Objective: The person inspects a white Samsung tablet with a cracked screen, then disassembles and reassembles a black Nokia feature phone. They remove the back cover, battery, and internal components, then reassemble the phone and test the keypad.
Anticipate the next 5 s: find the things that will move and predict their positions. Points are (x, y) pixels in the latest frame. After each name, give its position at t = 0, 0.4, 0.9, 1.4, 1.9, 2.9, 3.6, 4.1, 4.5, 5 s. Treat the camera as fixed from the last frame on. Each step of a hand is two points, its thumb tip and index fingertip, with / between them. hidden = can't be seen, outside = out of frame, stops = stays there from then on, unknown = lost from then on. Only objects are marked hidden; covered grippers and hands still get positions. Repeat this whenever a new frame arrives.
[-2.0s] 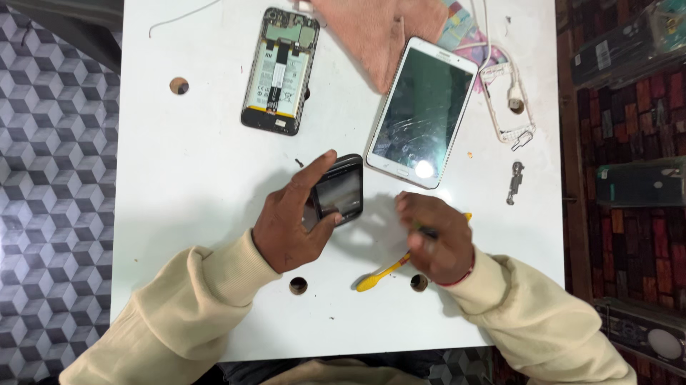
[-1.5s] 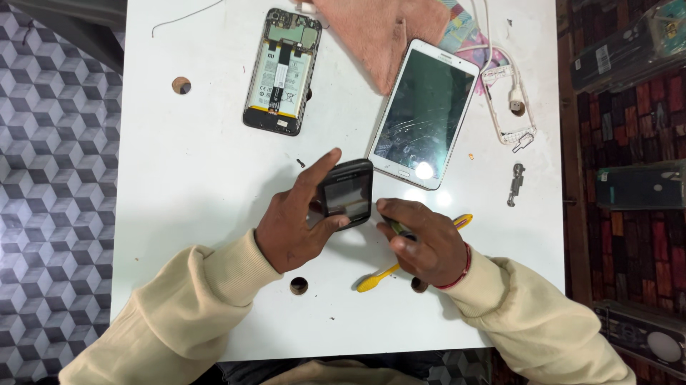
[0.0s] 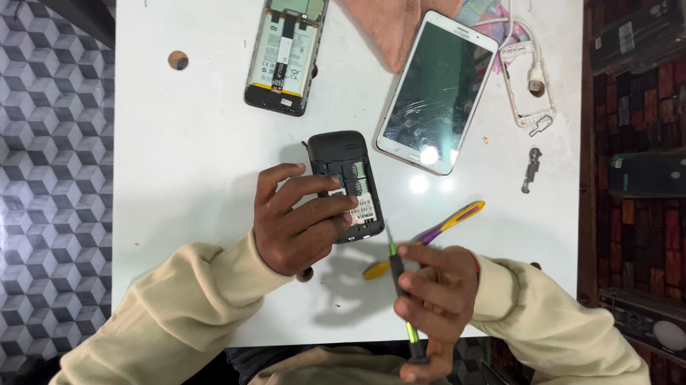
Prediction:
black Nokia feature phone: (345, 187) (342, 204) (353, 212) (354, 205) (341, 188) (350, 203) (359, 205) (357, 196) stops
black and green screwdriver: (404, 294) (409, 248) (422, 232) (385, 282) (381, 263) (390, 250) (379, 264) (385, 294) (373, 311) (402, 253)
left hand: (343, 215)/(338, 225) (337, 216)/(349, 218) (331, 216)/(342, 212) (326, 218)/(339, 213) (338, 195)/(321, 165) (342, 191)/(336, 156) (332, 213)/(351, 217) (339, 222)/(360, 222) (336, 223)/(351, 223) (333, 216)/(352, 205)
right hand: (407, 291)/(404, 366) (397, 243)/(386, 261) (405, 236)/(373, 233) (372, 268)/(373, 329) (369, 288)/(371, 298) (368, 261)/(350, 283) (359, 284)/(335, 286) (370, 313)/(353, 349) (368, 295)/(356, 366) (375, 255)/(367, 250)

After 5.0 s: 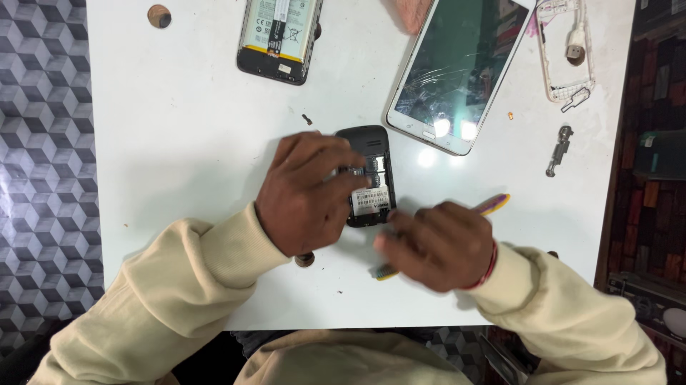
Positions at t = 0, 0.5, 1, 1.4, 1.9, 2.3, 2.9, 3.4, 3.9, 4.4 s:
black Nokia feature phone: (366, 176) (364, 178) (359, 181) (357, 183) (355, 187) (353, 195) (351, 202) (344, 203) (350, 197) (368, 170)
black and green screwdriver: (413, 237) hidden hidden hidden hidden (458, 161) (384, 166) (389, 152) stops
left hand: (339, 195)/(360, 183) (340, 178)/(358, 148) (334, 185)/(355, 132) (344, 172)/(350, 142) (335, 180)/(347, 138) (328, 188)/(357, 153) (338, 187)/(344, 168) (324, 184)/(324, 163) (329, 184)/(334, 159) (338, 180)/(339, 132)
right hand: (383, 238)/(375, 233) (383, 212)/(382, 194) (381, 212)/(380, 191) (379, 210)/(384, 189) (404, 195)/(393, 182) (485, 162)/(514, 156) (406, 190)/(397, 180) (376, 216)/(400, 173) (374, 231)/(382, 182) (392, 202)/(410, 148)

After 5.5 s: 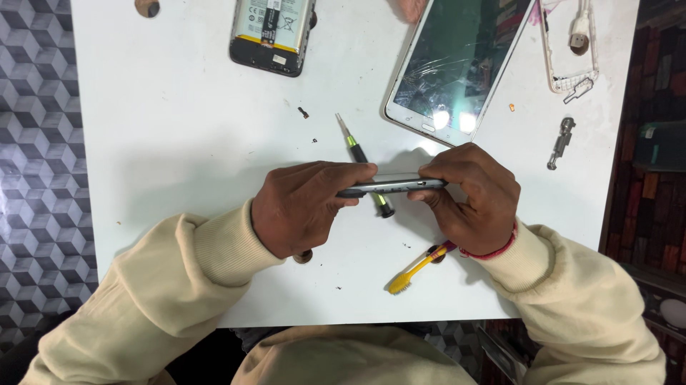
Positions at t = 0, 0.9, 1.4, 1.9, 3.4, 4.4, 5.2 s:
black Nokia feature phone: (392, 185) (363, 142) (339, 116) (332, 130) (349, 142) (380, 193) (381, 195)
black and green screwdriver: (363, 165) (335, 194) (369, 202) (388, 226) (423, 243) (436, 225) (442, 225)
left hand: (337, 192)/(366, 164) (328, 162)/(327, 127) (325, 155)/(302, 97) (337, 180)/(309, 91) (354, 204)/(323, 81) (386, 233)/(374, 181) (388, 237)/(379, 178)
right hand: (407, 191)/(428, 170) (369, 224)/(334, 216) (376, 229)/(361, 225) (381, 233)/(387, 228) (384, 269)/(393, 206) (398, 212)/(428, 211) (405, 211)/(419, 211)

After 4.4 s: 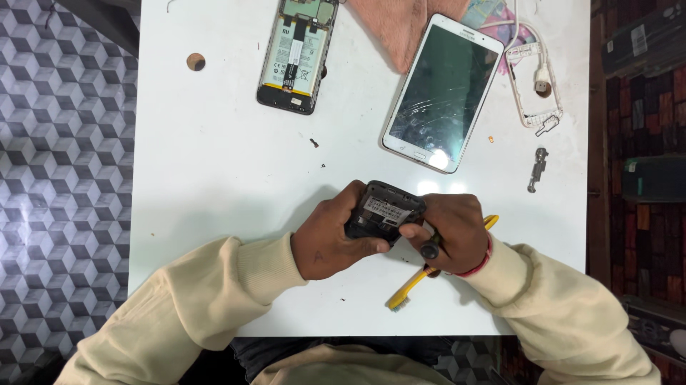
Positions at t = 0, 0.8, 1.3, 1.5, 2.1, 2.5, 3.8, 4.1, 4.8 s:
black Nokia feature phone: (384, 214) (385, 215) (388, 222) (386, 222) (383, 222) (387, 221) (384, 198) (383, 190) (379, 193)
black and green screwdriver: (433, 240) (438, 240) (435, 242) (435, 240) (436, 240) (439, 232) (440, 198) (436, 186) (435, 187)
left hand: (390, 249)/(378, 204) (391, 252)/(382, 201) (390, 254)/(390, 199) (388, 250)/(381, 208) (385, 249)/(373, 213) (389, 258)/(370, 221) (357, 202)/(361, 179) (352, 191)/(350, 158) (353, 194)/(353, 170)
right hand: (400, 229)/(426, 229) (406, 228)/(418, 229) (404, 221)/(434, 231) (406, 220)/(421, 222) (400, 231)/(421, 230) (402, 233)/(412, 216) (422, 199)/(421, 208) (419, 191)/(414, 185) (420, 192)/(415, 174)

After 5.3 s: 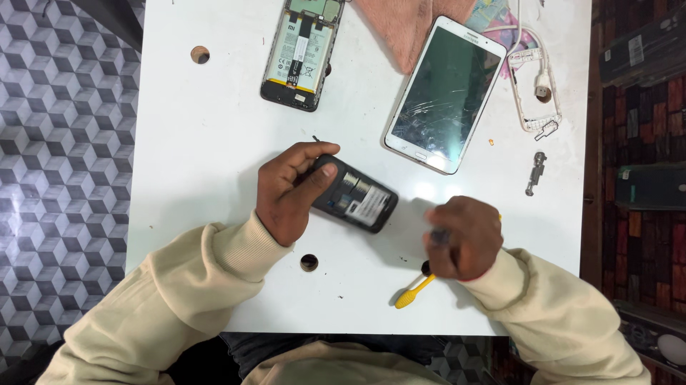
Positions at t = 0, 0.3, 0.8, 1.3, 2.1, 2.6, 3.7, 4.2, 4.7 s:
black Nokia feature phone: (352, 194) (344, 200) (345, 196) (354, 190) (352, 212) (353, 219) stops
black and green screwdriver: (441, 237) (417, 261) (410, 235) (396, 234) (419, 221) (423, 186) (415, 261) (405, 269) (400, 264)
left hand: (330, 169)/(338, 152) (336, 168)/(341, 154) (331, 179)/(340, 140) (332, 180)/(344, 149) (343, 200)/(354, 167) (342, 207)/(359, 180) (346, 204)/(358, 178) (347, 205)/(358, 179) (353, 211)/(359, 182)
right hand: (422, 225)/(432, 210) (384, 257)/(398, 242) (386, 265)/(389, 231) (384, 253)/(388, 232) (415, 226)/(412, 211) (421, 187)/(437, 155) (379, 268)/(368, 280) (383, 260)/(368, 251) (373, 261)/(373, 249)

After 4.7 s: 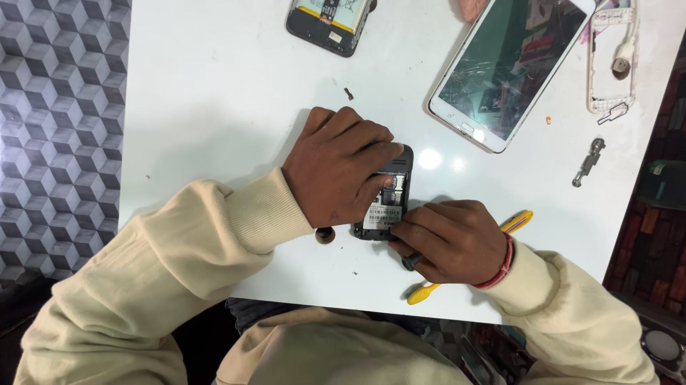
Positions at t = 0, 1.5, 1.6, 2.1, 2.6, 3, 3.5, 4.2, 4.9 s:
black Nokia feature phone: (384, 192) (378, 190) (378, 191) (379, 189) (389, 190) (385, 190) (376, 191) (386, 190) (416, 204)
black and green screwdriver: (427, 249) (424, 242) (424, 243) (424, 241) (429, 244) (424, 242) (420, 240) (428, 248) (469, 217)
left hand: (380, 183)/(393, 152) (381, 171)/(382, 135) (376, 161)/(374, 140) (346, 179)/(373, 143) (357, 168)/(406, 134) (380, 182)/(399, 127) (373, 186)/(370, 144) (382, 156)/(392, 128) (415, 214)/(409, 190)
right hand: (396, 241)/(399, 230) (396, 236)/(402, 234) (396, 238)/(402, 236) (389, 239)/(406, 236) (396, 244)/(400, 232) (401, 239)/(401, 232) (399, 235)/(401, 232) (393, 246)/(401, 231) (428, 204)/(443, 190)

